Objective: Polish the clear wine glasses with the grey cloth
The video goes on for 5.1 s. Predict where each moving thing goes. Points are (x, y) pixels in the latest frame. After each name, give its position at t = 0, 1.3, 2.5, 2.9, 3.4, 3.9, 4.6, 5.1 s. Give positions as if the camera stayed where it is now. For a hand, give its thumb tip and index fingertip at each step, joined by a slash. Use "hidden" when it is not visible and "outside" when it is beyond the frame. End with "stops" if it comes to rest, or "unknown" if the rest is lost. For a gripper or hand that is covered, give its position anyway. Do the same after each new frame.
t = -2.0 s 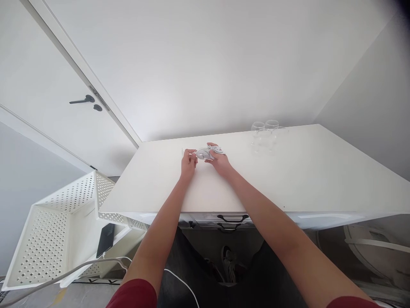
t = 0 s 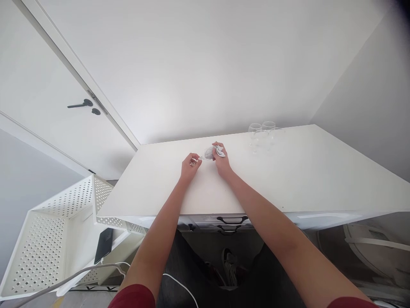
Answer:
grey cloth: (213, 152) (210, 152) hidden (208, 155) (212, 152) (212, 144) (214, 158) (206, 152)
left hand: (201, 160)/(200, 159) (201, 158)/(201, 165) (199, 160)/(198, 164) (203, 160)/(202, 166) (194, 157)/(195, 162) (202, 163)/(200, 166) (204, 163)/(203, 168) (197, 156)/(198, 162)

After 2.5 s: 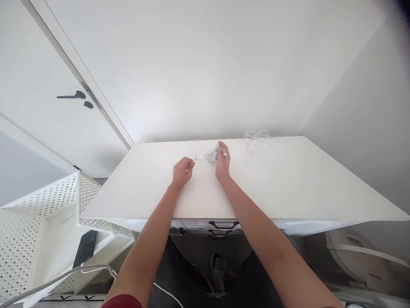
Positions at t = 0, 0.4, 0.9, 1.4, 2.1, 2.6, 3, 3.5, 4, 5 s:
grey cloth: hidden (204, 158) (207, 155) (209, 147) (209, 162) (202, 155) (218, 152) (214, 159) (200, 163) (203, 172)
clear wine glass: (205, 156) (201, 157) (197, 154) (204, 157) (207, 162) (200, 154) (202, 161) (208, 163) (201, 152) (191, 154)
left hand: (194, 163)/(193, 167) (198, 163)/(197, 169) (189, 160)/(190, 164) (197, 166)/(195, 169) (200, 166)/(198, 171) (192, 159)/(192, 165) (194, 167)/(193, 169) (201, 168)/(199, 171) (198, 160)/(198, 163) (188, 155)/(193, 151)

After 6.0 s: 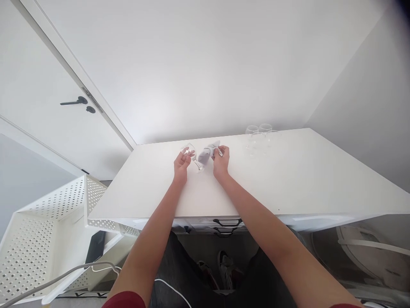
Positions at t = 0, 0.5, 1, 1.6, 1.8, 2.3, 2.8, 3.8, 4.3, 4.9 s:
grey cloth: (197, 169) (195, 163) (194, 169) (209, 154) (204, 156) (208, 155) (210, 155) (204, 156) (203, 158) (200, 162)
left hand: (190, 155)/(188, 148) (188, 156)/(187, 147) (192, 157)/(191, 150) (191, 158)/(183, 149) (194, 160)/(183, 149) (202, 165)/(191, 153) (203, 167)/(193, 153) (188, 156)/(181, 148) (188, 157)/(181, 149) (183, 153)/(182, 152)

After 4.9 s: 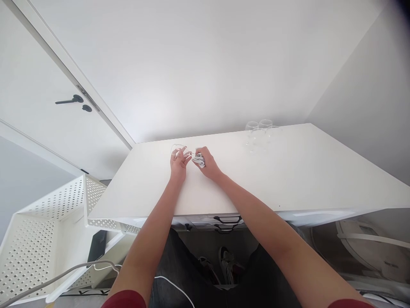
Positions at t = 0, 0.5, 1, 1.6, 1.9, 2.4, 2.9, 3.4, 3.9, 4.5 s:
grey cloth: (199, 160) (204, 162) (202, 158) (194, 171) (201, 164) (224, 157) (226, 154) (206, 164) stops
clear wine glass: (181, 153) (185, 152) (179, 152) (188, 151) (209, 142) (239, 136) (241, 134) stops
left hand: (182, 151)/(181, 150) (190, 154)/(182, 147) (185, 152)/(175, 147) (196, 156)/(186, 144) (193, 154)/(182, 144) (201, 158)/(194, 168) (210, 170)/(196, 174) stops
right hand: (195, 160)/(196, 157) (200, 153)/(199, 159) (201, 160)/(202, 163) (195, 173)/(191, 168) (205, 168)/(207, 159) (222, 160)/(233, 150) (226, 159)/(235, 151) (208, 168)/(210, 169) stops

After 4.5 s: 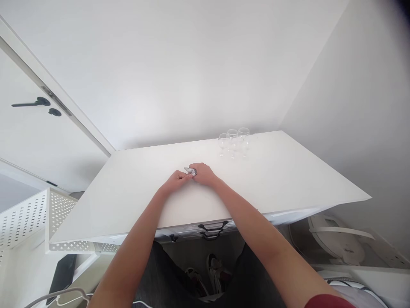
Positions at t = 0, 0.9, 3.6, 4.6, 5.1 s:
grey cloth: (191, 171) (187, 174) (165, 190) stops
bunch of clear wine glasses: (239, 142) (239, 142) (228, 144) (152, 159) (113, 175)
left hand: (191, 177)/(178, 181) outside unknown
right hand: (192, 176)/(195, 176) (184, 177)/(188, 178) (231, 143)/(228, 144) (155, 157)/(154, 156) (119, 171)/(114, 172)

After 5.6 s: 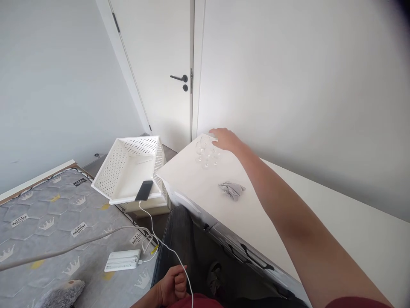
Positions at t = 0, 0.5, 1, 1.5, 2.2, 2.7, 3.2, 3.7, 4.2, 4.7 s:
grey cloth: (232, 190) (234, 191) (262, 183) (259, 185) (264, 186) (281, 179) (277, 177) (276, 188) stops
clear wine glass: hidden hidden hidden (209, 158) (217, 159) (265, 176) (267, 178) (276, 182) (271, 183) (274, 186)
left hand: (186, 266)/(174, 281) (166, 288)/(144, 298) (208, 180)/(207, 191) (201, 160)/(201, 162) (213, 163)/(215, 163) (273, 177)/(267, 172) (271, 176)/(266, 175) (283, 187)/(278, 178) (275, 180)/(274, 177) (279, 183)/(279, 180)
right hand: (212, 142)/(209, 134) (236, 193)/(233, 187) (270, 179)/(264, 179) (273, 178)/(270, 182) (285, 175)/(273, 177) (289, 183)/(296, 176) (282, 191)/(289, 171) (294, 192)/(289, 173) (285, 192)/(283, 174) (287, 198)/(283, 180)

